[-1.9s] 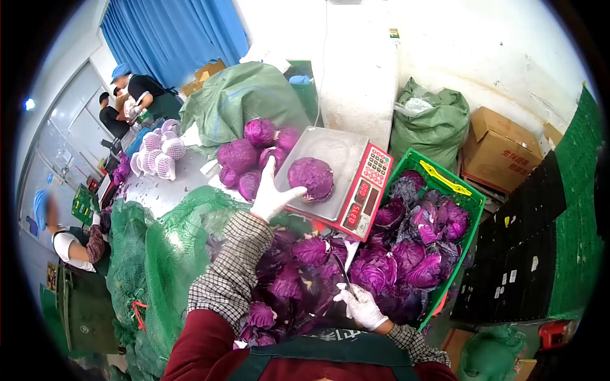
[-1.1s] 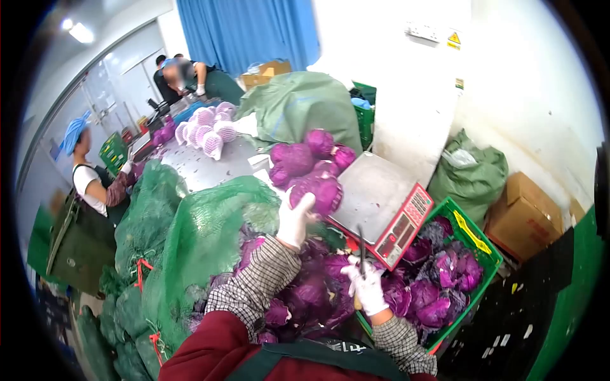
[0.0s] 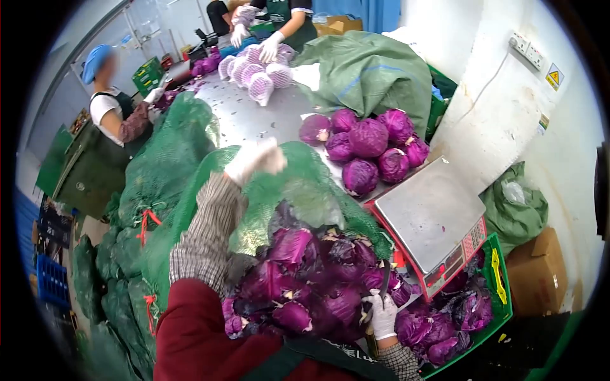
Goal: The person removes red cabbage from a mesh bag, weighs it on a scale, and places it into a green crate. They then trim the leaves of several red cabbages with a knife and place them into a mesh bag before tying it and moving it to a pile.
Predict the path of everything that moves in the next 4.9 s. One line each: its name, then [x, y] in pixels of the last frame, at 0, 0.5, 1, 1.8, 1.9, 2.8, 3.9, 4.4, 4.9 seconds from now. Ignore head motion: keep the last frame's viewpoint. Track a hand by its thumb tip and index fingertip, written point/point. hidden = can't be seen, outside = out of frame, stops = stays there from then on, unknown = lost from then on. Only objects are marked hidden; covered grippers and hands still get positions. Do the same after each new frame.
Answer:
red cabbage: hidden hidden [274, 209] [267, 326] [263, 314] [256, 323] [258, 327] [247, 334] [253, 331]
curved knife: [384, 286] [384, 287] [384, 282] [308, 322] [312, 314] [291, 325] [295, 295] [289, 309] [266, 314]
left hand: [274, 144]/[281, 157] [325, 233]/[316, 197] [256, 197]/[269, 193] [233, 317]/[256, 313] [242, 323]/[240, 313] [277, 341]/[241, 299] [280, 343]/[244, 311] [205, 308]/[163, 287] [277, 345]/[242, 316]
right hand: [377, 295]/[373, 292] [376, 296]/[371, 294] [375, 294]/[371, 292] [294, 338]/[294, 321] [299, 329]/[300, 312] [295, 336]/[297, 328] [304, 312]/[308, 311] [299, 330]/[296, 320] [275, 333]/[272, 314]

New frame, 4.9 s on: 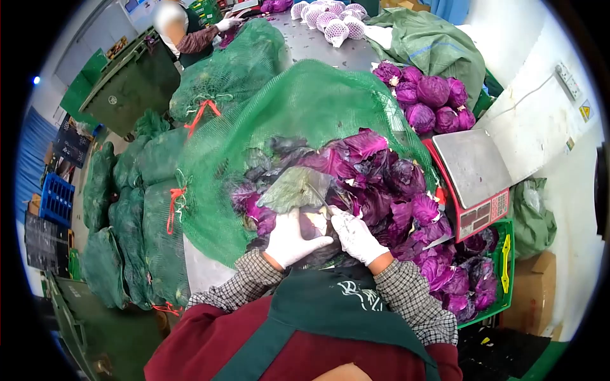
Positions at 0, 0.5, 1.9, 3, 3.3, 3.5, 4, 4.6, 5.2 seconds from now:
red cabbage: [307, 221] [304, 222] [263, 205] [364, 210] [368, 208] [368, 210] [361, 212] [334, 241] [350, 235]
curved knife: [326, 205] [321, 189] [332, 182] [378, 190] [375, 186] [396, 167] [394, 167] [398, 171] [358, 206]
left hand: [328, 243]/[296, 206] [318, 242]/[288, 207] [217, 222]/[246, 162] [362, 234]/[360, 173] [368, 230]/[368, 175] [363, 236]/[369, 184] [308, 189]/[307, 172] [339, 263]/[319, 213] [345, 256]/[356, 208]
right hand: [331, 226]/[329, 210] [326, 199]/[328, 204] [329, 197]/[324, 185] [382, 215]/[389, 195] [384, 207]/[386, 192] [399, 185]/[397, 183] [397, 180]/[394, 185] [395, 182]/[397, 183] [369, 227]/[364, 216]

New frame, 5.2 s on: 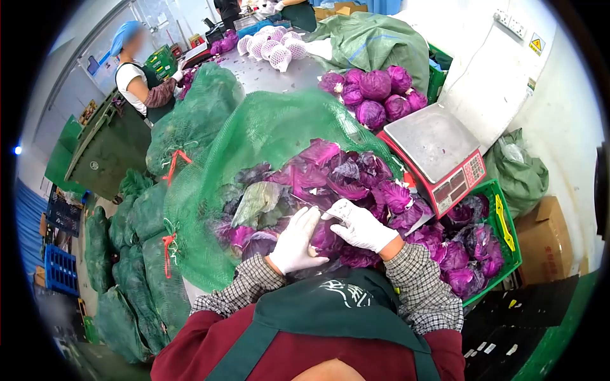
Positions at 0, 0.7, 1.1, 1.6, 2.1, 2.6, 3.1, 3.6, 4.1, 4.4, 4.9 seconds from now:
red cabbage: [319, 238] [291, 245] [295, 249] [296, 245] [263, 238] [284, 213] [298, 204] [309, 207] [313, 207] [319, 207] [284, 201]
curved knife: [319, 210] [314, 224] [307, 227] [297, 220] [332, 202] [354, 198] [333, 204] [352, 179] [320, 198] [342, 175] [332, 171]
left hand: [323, 258]/[318, 213] [300, 271]/[268, 225] [310, 274]/[280, 229] [309, 273]/[291, 226] [253, 255]/[248, 214] [296, 231]/[263, 190] [271, 195]/[288, 188] [284, 193]/[315, 198] [292, 193]/[323, 199] [300, 196]/[322, 201] [263, 208]/[290, 196]
right hand: [335, 226]/[327, 217] [309, 243]/[310, 235] [299, 243]/[305, 232] [309, 231]/[313, 229] [334, 211]/[337, 212] [347, 201]/[345, 187] [334, 222]/[333, 216] [348, 199]/[347, 188] [333, 214]/[332, 196] [346, 192]/[346, 186] [331, 189]/[341, 166]

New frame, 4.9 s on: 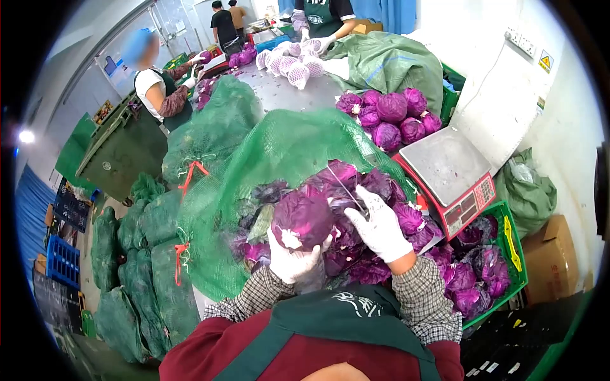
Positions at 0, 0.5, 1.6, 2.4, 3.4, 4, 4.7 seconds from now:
red cabbage: [302, 220] [299, 236] [457, 153] [446, 152] [431, 157] [351, 210] [360, 220]
curved knife: [351, 194] [368, 223] [435, 289] [416, 275] [442, 250] [372, 212] [370, 216]
left hand: [281, 225]/[307, 215] [319, 252]/[317, 216] [462, 163]/[441, 130] [443, 130]/[428, 102] [424, 141]/[431, 151] [352, 235]/[331, 182] [369, 242]/[352, 195]
right hand: [349, 211]/[360, 190] [355, 220]/[355, 214] [421, 299]/[422, 293] [404, 287]/[405, 279] [423, 261]/[429, 252] [365, 220]/[373, 205] [377, 232]/[376, 214]

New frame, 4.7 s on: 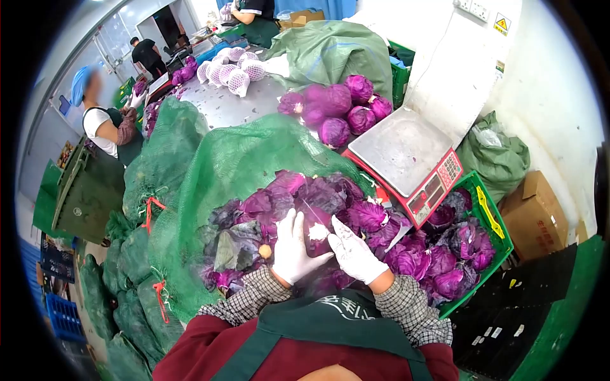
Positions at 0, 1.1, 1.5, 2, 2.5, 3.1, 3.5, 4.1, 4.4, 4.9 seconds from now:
red cabbage: [313, 234] [290, 259] [252, 256] [263, 241] [267, 245] [262, 254] [270, 259] [274, 281] [279, 294] [290, 294]
curved knife: [324, 227] [307, 234] [314, 208] [289, 224] [308, 226] [326, 227] [285, 236] [299, 258] [286, 280] [290, 275]
left hand: [328, 254]/[299, 211] [286, 260]/[285, 247] [226, 269]/[239, 240] [264, 253]/[242, 225] [252, 247]/[257, 227] [252, 257]/[249, 228] [279, 270]/[256, 231] [246, 278]/[282, 248] [262, 286]/[298, 258] [284, 278]/[296, 257]
right hand: [335, 242]/[331, 223] [312, 256]/[306, 240] [323, 221]/[332, 203] [291, 254]/[295, 231] [297, 254]/[298, 249] [312, 234]/[319, 213] [297, 247]/[300, 241] [295, 273]/[291, 255] [302, 291]/[294, 276] [305, 293]/[301, 270]

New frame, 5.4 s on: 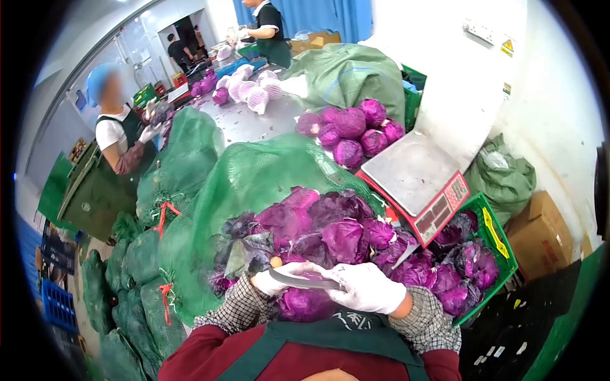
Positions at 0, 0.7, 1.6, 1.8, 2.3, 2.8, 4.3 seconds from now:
red cabbage: [307, 297] [311, 291] [320, 275] [316, 268] [302, 133] [328, 109] [324, 110]
curved knife: [310, 283] [327, 237] [326, 238] [350, 209] [366, 238] [360, 262] [322, 191]
green mesh bag: [246, 202] [246, 202] [246, 202] [246, 202] [246, 202] [246, 202] [245, 252]
pile of purple cabbage leaves: [313, 236] [313, 236] [313, 236] [313, 236] [313, 236] [313, 236] [314, 252]
left hand: [308, 284]/[327, 274] [312, 284]/[329, 262] [320, 281]/[327, 236] [310, 264]/[317, 222] [286, 118]/[297, 124] [320, 100]/[314, 102] [261, 291]/[253, 284]
right hand: [329, 293]/[325, 276] [341, 249]/[342, 245] [339, 247]/[336, 243] [358, 221]/[358, 224] [355, 256]/[353, 243] [355, 270]/[353, 257] [331, 208]/[332, 209]

